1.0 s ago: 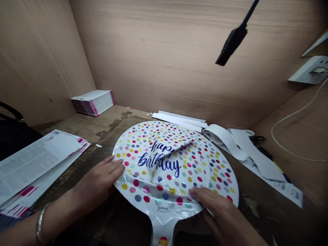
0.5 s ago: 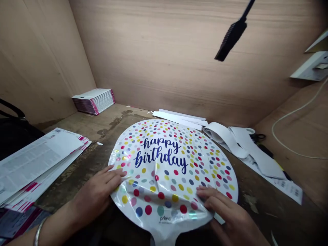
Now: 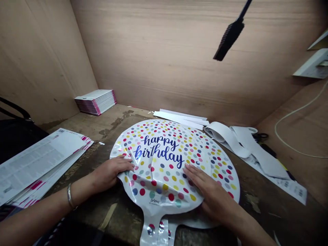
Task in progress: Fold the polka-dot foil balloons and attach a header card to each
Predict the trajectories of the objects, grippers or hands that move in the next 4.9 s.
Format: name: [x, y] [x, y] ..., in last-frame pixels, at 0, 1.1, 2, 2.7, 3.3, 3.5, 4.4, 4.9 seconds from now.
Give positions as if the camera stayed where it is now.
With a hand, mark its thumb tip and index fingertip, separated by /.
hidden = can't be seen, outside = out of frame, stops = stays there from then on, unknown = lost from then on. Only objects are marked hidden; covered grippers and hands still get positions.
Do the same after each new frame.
polka-dot happy birthday foil balloon: [161, 156] [163, 151] [162, 154] [161, 153] [158, 154] [161, 154] [163, 151] [165, 162]
left hand: [122, 173]/[135, 172] [130, 145]/[125, 149] [123, 146]/[120, 152] [125, 144]/[121, 142] [166, 181]/[171, 165] [168, 183]/[173, 166] [165, 168]/[163, 165] [155, 171]/[161, 169]
right hand: [201, 196]/[183, 172] [198, 156]/[196, 159] [201, 157]/[203, 166] [200, 156]/[201, 163] [199, 185]/[201, 169] [212, 177]/[213, 162] [198, 169]/[187, 161] [183, 229]/[169, 179]

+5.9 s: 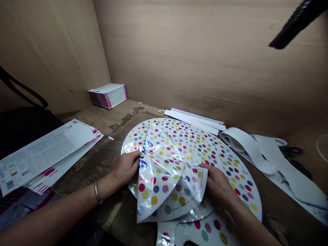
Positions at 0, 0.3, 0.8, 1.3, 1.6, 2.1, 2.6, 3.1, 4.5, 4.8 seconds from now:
polka-dot happy birthday foil balloon: [164, 174] [168, 152] [167, 157] [170, 158] [171, 156] [161, 157] [161, 158] [162, 153] [173, 168] [175, 166]
left hand: [140, 158]/[144, 161] [140, 156]/[141, 153] [142, 160]/[145, 159] [170, 169]/[170, 153] [170, 168]/[169, 152] [146, 134]/[146, 127] [142, 145]/[138, 132] [158, 132]/[155, 133] [150, 158]/[150, 157] [151, 158]/[157, 155]
right hand: [199, 171]/[191, 170] [193, 160]/[196, 170] [192, 159]/[196, 167] [196, 158]/[202, 152] [184, 169]/[187, 158] [171, 167]/[169, 156] [170, 167]/[169, 155] [176, 164]/[175, 149] [195, 171]/[197, 181] [193, 170]/[195, 175]

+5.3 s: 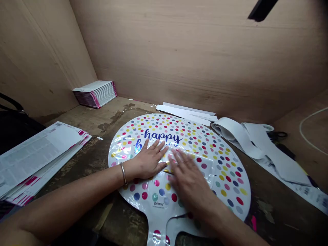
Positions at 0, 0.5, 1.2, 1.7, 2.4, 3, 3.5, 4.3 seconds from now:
polka-dot happy birthday foil balloon: [174, 163] [174, 161] [169, 175] [166, 179] [169, 165] [172, 162] [177, 180] [173, 188]
left hand: [166, 164]/[169, 149] [167, 165]/[169, 149] [156, 176]/[162, 175] [151, 182]/[157, 183] [155, 165]/[158, 152] [167, 174]/[167, 168] [164, 175]/[165, 178] [151, 186]/[151, 184]
right hand: [172, 176]/[169, 159] [184, 153]/[183, 144] [184, 172]/[179, 154] [183, 188]/[171, 185] [183, 169]/[182, 171] [187, 174]/[176, 161] [196, 181]/[172, 172] [178, 184]/[174, 168]

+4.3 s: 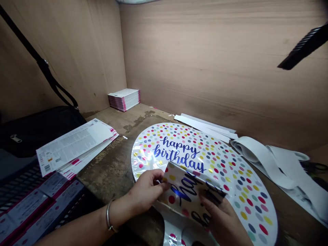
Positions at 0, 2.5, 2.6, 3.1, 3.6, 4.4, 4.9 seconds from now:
polka-dot happy birthday foil balloon: [192, 193] [249, 192] [239, 195] [194, 188] [227, 181] [209, 195] [206, 193]
white and pink printed card sleeve: [76, 143] [177, 190] [176, 184] [170, 179] [174, 178] [176, 181] [176, 180]
left hand: [173, 187]/[171, 186] [166, 214]/[179, 178] [167, 210]/[179, 171] [169, 213]/[177, 166] [170, 209]/[181, 165] [171, 210]/[181, 165] [174, 207]/[181, 164]
right hand: [199, 190]/[192, 176] [251, 192]/[250, 181] [242, 189]/[242, 180] [198, 177]/[196, 173] [224, 178]/[220, 173] [216, 185]/[211, 182] [214, 184]/[213, 192]

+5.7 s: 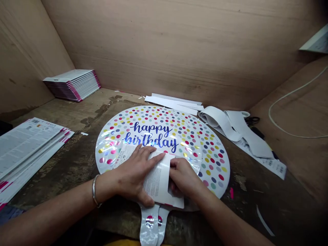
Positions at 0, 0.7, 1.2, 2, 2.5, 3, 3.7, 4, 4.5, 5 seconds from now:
white and pink printed card sleeve: [153, 176] [154, 166] [156, 163] [156, 163] [156, 162] [156, 162] [148, 161] [157, 161] [157, 159] [157, 153]
small white adhesive backing strip: hidden hidden hidden hidden hidden [153, 166] [212, 206] [249, 231] stops
left hand: [151, 207]/[164, 155] [152, 203]/[163, 167] [150, 189]/[154, 176] [152, 185]/[155, 169] [151, 184]/[155, 169] [150, 184]/[155, 169] [138, 181]/[145, 166] [147, 180]/[154, 166] [150, 186]/[153, 182] [149, 172]/[148, 160]
right hand: [167, 168]/[166, 175] [174, 178]/[166, 167] [166, 173]/[164, 176] [160, 177]/[157, 181] [163, 175]/[158, 176] [156, 174]/[154, 177] [211, 206]/[210, 203] [167, 190]/[165, 166] [168, 192]/[164, 177] [170, 169]/[176, 162]

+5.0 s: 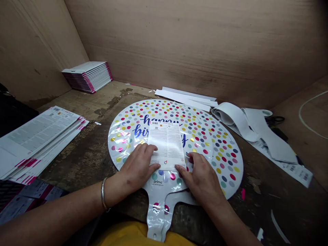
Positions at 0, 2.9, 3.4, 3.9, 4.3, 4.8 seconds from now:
polka-dot happy birthday foil balloon: [146, 135] [146, 135] [146, 135] [161, 144] [162, 141] [162, 138]
white and pink printed card sleeve: [167, 146] [87, 63] [80, 63] stops
left hand: [158, 164]/[157, 152] [83, 70]/[79, 66] [139, 132]/[141, 134] [145, 179]/[149, 183] [151, 170]/[157, 173] [155, 159]/[155, 165]

